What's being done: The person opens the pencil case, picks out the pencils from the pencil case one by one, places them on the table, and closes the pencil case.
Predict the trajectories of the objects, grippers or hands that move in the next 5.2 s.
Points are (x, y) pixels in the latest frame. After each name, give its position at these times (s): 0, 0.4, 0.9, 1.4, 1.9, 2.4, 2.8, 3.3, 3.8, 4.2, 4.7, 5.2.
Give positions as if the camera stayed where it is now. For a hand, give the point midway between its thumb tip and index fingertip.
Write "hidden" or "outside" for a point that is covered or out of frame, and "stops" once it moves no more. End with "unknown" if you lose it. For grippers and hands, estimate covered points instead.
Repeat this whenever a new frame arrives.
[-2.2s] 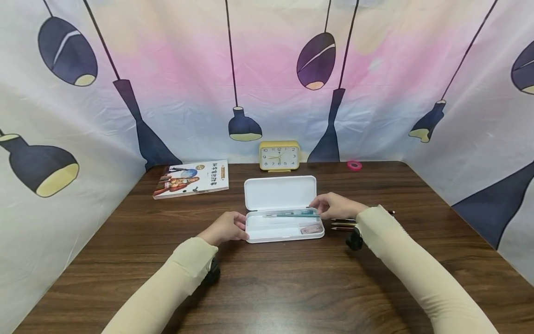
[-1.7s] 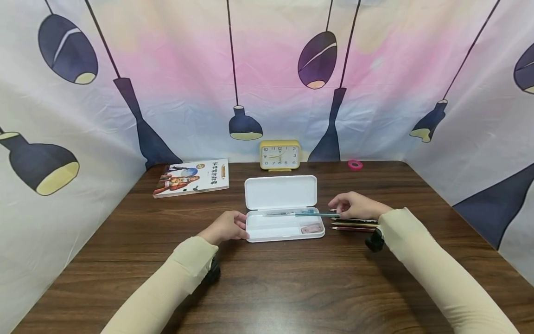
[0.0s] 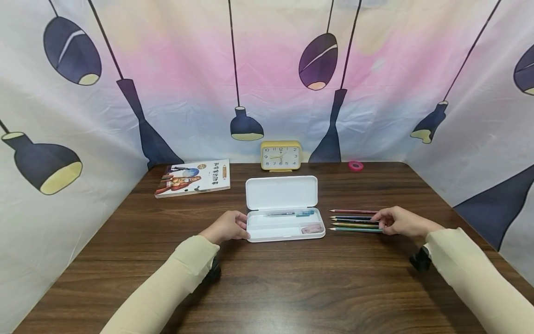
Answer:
right hand: (373, 226) (376, 232) (375, 231) (365, 222) (355, 214) (336, 209) (320, 208) (302, 211) (294, 215) (289, 219) stops

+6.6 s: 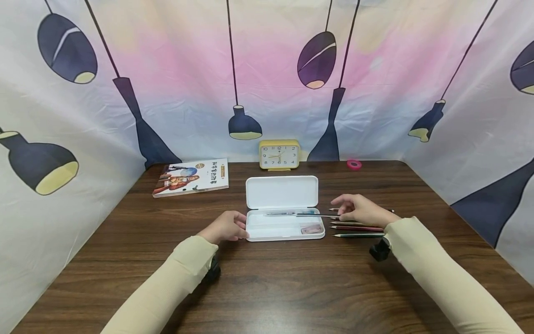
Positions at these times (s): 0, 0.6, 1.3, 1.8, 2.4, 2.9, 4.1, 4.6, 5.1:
black and white pencil: (323, 215) (344, 226) (362, 235) (374, 241) (374, 245) stops
right hand: (330, 212) (349, 221) (367, 229) (379, 233) (376, 237) (374, 236) (330, 218) (318, 198) (314, 181)

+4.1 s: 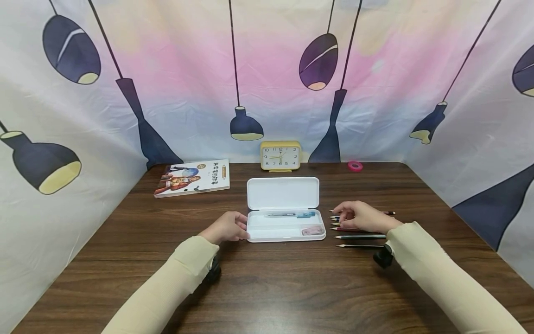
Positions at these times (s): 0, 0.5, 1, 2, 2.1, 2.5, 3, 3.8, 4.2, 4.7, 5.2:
right hand: (331, 220) (319, 200) (315, 182) (314, 170) (313, 171) (311, 174) (312, 179) (314, 200) (313, 211) (315, 215) (316, 218)

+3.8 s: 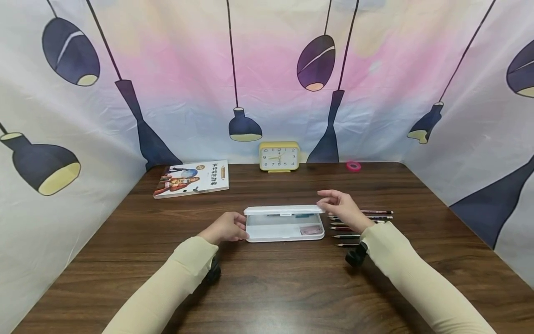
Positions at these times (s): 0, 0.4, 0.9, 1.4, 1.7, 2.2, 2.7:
right hand: (312, 200) (311, 210) (314, 215) (314, 218) (314, 219) stops

